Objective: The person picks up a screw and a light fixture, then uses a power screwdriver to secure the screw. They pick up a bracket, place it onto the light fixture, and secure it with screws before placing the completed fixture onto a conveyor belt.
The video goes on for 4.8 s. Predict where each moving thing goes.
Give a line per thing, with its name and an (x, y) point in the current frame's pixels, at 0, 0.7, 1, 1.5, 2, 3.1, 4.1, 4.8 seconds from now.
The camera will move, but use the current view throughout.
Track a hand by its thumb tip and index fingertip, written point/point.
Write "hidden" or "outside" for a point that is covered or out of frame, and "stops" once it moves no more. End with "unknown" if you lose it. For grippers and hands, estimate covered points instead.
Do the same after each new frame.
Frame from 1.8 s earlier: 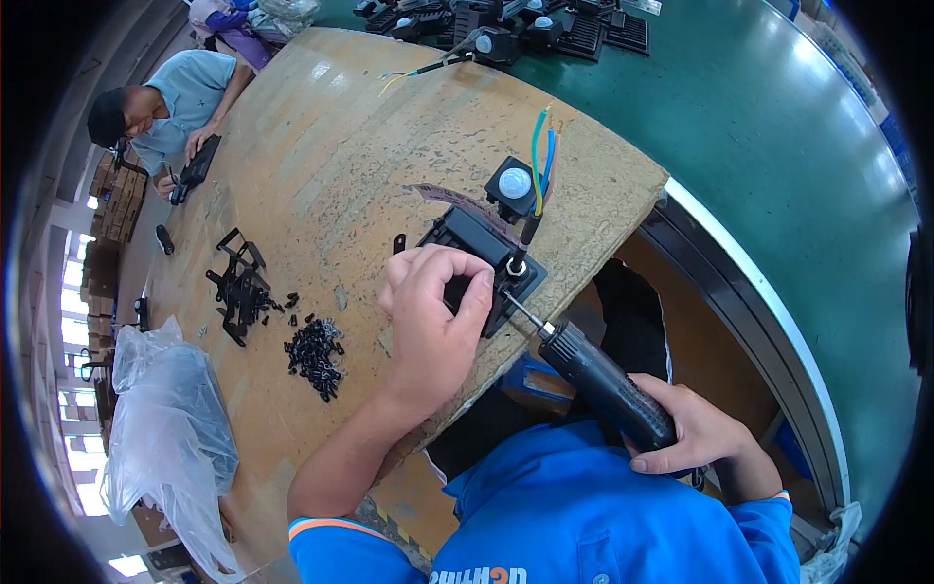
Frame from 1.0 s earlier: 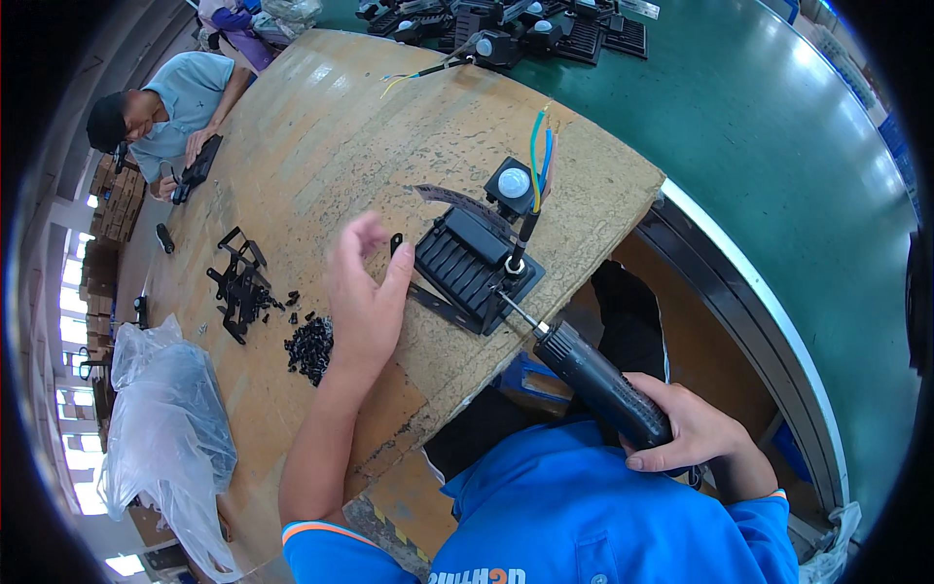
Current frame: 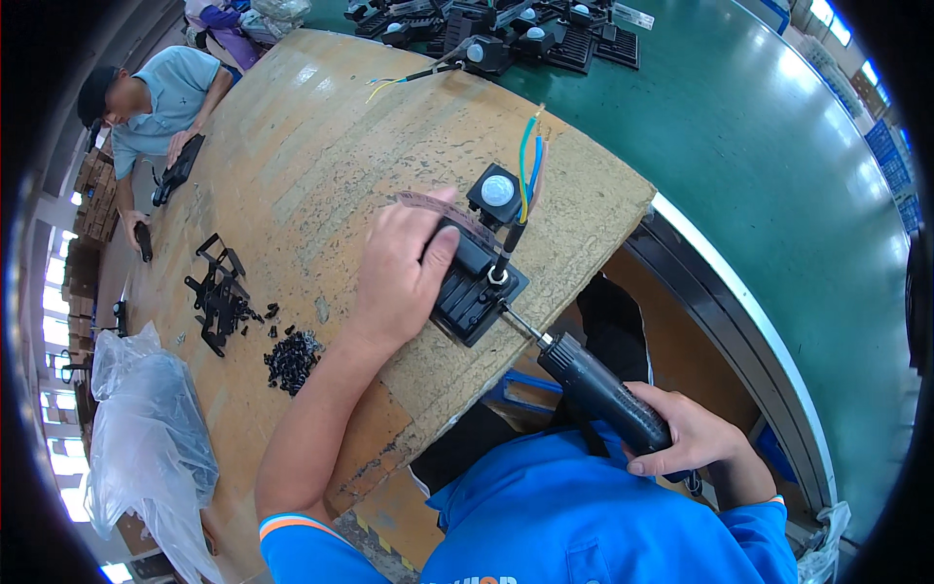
black power screwdriver: (606, 394) (617, 398) (619, 397) (677, 382) (659, 382) (628, 382) (587, 415) (585, 409)
black light fixture with motion sensor: (467, 280) (476, 281) (476, 283) (466, 277) (395, 240) stops
small black screw: hidden hidden hidden hidden hidden (272, 312) (446, 331) (460, 327)
left hand: (441, 224)/(441, 203) (454, 240)/(465, 232) (455, 243)/(464, 235) (456, 281)/(445, 222) (523, 335)/(478, 289) (280, 323)/(277, 317) (437, 350)/(460, 343) (442, 342)/(455, 332)
right hand: (629, 475)/(605, 395) (644, 472)/(611, 407) (643, 462)/(614, 398) (699, 466)/(655, 393) (679, 463)/(644, 387) (652, 469)/(617, 389) (626, 502)/(582, 424) (625, 491)/(589, 424)

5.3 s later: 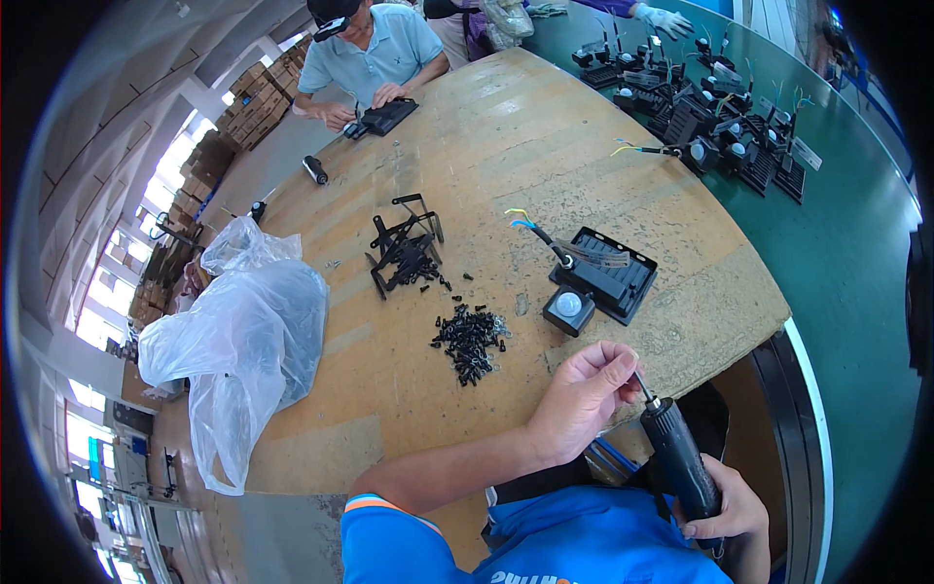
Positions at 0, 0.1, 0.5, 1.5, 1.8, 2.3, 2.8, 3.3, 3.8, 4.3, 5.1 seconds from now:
black power screwdriver: (682, 461) (682, 461) (683, 460) (706, 452) (710, 451) (704, 452) (710, 460) (720, 471) (728, 462) (728, 469) (730, 471)
black light fixture with motion sensor: (604, 276) (604, 276) (604, 276) (604, 276) (604, 276) (604, 276) (645, 288) (684, 319) (683, 318) (684, 314) (687, 310)
small black screw: (635, 368) (636, 367) (636, 366) (668, 335) (678, 335) (665, 337) (674, 349) (690, 367) (711, 360) (717, 355) (725, 353)
left hand: (624, 359)/(630, 362) (624, 359)/(633, 360) (626, 363)/(640, 360) (455, 307)/(452, 303) (467, 297)/(461, 292) (461, 292)/(456, 291) (590, 238)/(594, 242) (609, 287)/(607, 286) (663, 338)/(666, 322) (670, 329)/(672, 316) (671, 326)/(672, 315)
right hand: (681, 536)/(675, 476) (682, 534)/(675, 475) (682, 532)/(675, 471) (698, 526)/(696, 457) (700, 525)/(699, 457) (697, 527)/(695, 460) (703, 534)/(702, 469) (710, 537)/(712, 474) (721, 527)/(720, 467) (712, 529)/(721, 472) (709, 541)/(720, 472)

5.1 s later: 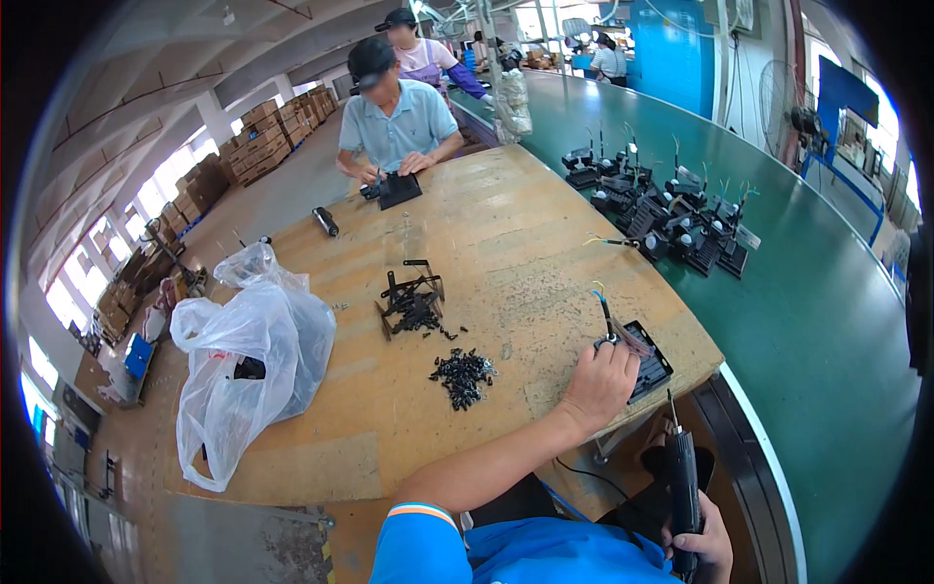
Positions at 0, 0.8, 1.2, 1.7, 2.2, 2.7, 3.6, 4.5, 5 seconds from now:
black power screwdriver: (683, 485) (680, 493) (669, 479) (664, 473) (680, 470) (665, 464) (670, 456) (663, 454) (660, 452)
small black screw: (668, 391) (655, 408) (636, 403) (628, 400) (629, 398) (630, 395) (624, 396) stops
left hand: (624, 372)/(625, 365) (625, 376)/(624, 370) (634, 383)/(635, 377) (636, 384)/(636, 379) (648, 383)/(645, 380) (638, 379)/(637, 378) stops
right hand: (674, 542)/(675, 491) (675, 544)/(668, 500) (671, 530)/(664, 486) (668, 524)/(661, 475) (683, 519)/(665, 479) (679, 511)/(653, 471) (681, 501)/(671, 452) (674, 499)/(655, 461) (671, 496)/(651, 454)

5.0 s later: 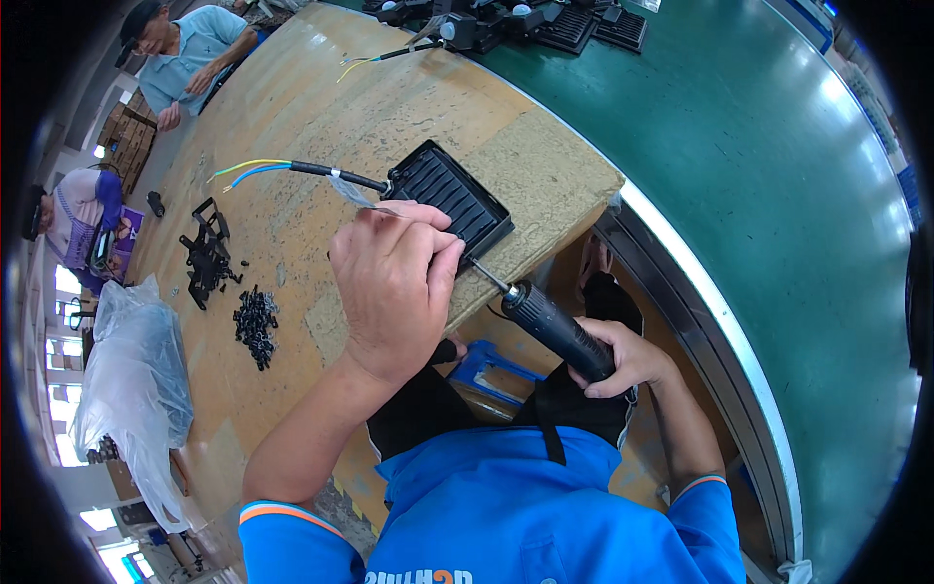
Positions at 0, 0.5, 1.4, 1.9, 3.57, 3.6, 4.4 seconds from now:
black power screwdriver: (559, 331) (568, 338) (562, 346) (562, 350) (556, 346) (556, 346) (559, 354)
left hand: (447, 249)/(444, 251) (466, 262)/(460, 251) (460, 251)/(460, 241) (440, 269)/(453, 247) (441, 257)/(443, 247) (441, 257)/(443, 248) (423, 251)/(451, 232)
right hand: (588, 399)/(549, 334) (589, 405)/(563, 348) (586, 418)/(551, 353) (588, 426)/(555, 359) (593, 418)/(543, 352) (593, 419)/(543, 353) (582, 428)/(549, 361)

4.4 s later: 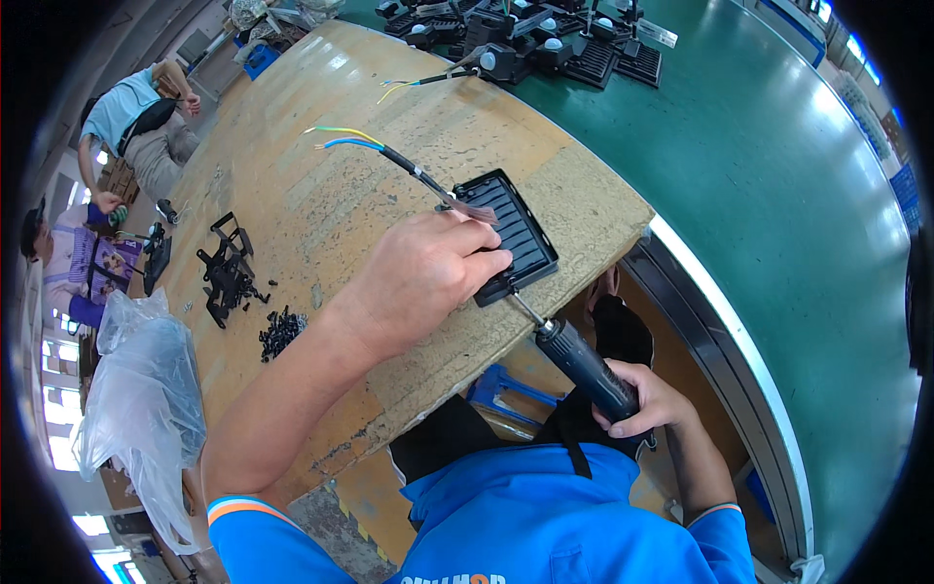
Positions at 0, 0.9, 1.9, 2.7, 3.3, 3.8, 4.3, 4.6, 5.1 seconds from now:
black power screwdriver: (588, 371) (618, 386) (611, 424) (613, 415) (607, 389) (599, 388) (588, 378) (591, 367) (600, 357)
small black screw: (512, 292) (545, 304) (522, 348) (534, 322) (532, 288) (519, 293) (508, 282) stops
left hand: (473, 275)/(500, 257) (509, 313)/(525, 293) (517, 356)/(522, 345) (503, 320)/(506, 304) (504, 310)/(502, 303) (491, 280)/(490, 270) (489, 274)/(484, 268) stops
right hand: (612, 439)/(578, 378) (628, 462)/(605, 393) (633, 496)/(606, 418) (630, 493)/(606, 416) (623, 469)/(604, 393) (616, 463)/(599, 389) (606, 453)/(587, 373) (617, 437)/(584, 365) (627, 426)/(599, 350)

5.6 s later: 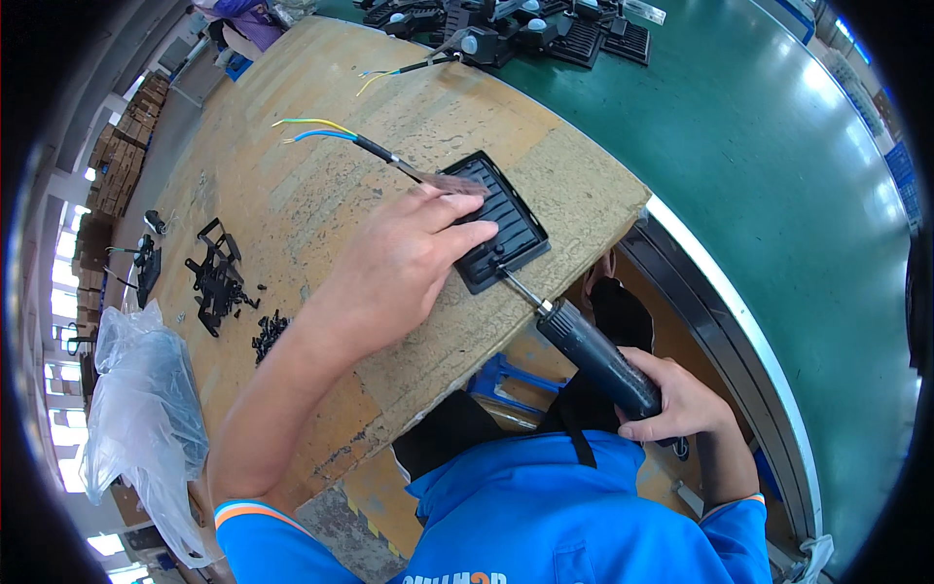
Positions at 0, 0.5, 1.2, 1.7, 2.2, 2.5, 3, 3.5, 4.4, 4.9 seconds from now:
black power screwdriver: (600, 359) (620, 368) (614, 365) (646, 383) (779, 277) (757, 227) (740, 236) (739, 232) (738, 246) (673, 193)
black light fixture with motion sensor: (487, 223) (488, 226) (477, 225) (504, 218) (483, 236) (439, 253) (549, 41) outside stops
black light fixture with motion sensor: (626, 41) (626, 41) (626, 41) (626, 41) (626, 41) (626, 41) (626, 41) (626, 41) outside (391, 226)
left hand: (443, 256)/(482, 224) (458, 259)/(478, 231) (459, 258)/(478, 235) (476, 258)/(484, 246) (450, 254)/(511, 189) (430, 278)/(444, 198) outside outside outside (425, 81)/(435, 92)
right hand: (624, 438)/(601, 358) (636, 451)/(614, 380) (651, 447)/(609, 387) (680, 435)/(626, 390) (797, 301)/(757, 256) (773, 244)/(738, 220) (762, 254)/(721, 241) (775, 249)/(717, 253) (749, 267)/(716, 249) (691, 239)/(654, 186)

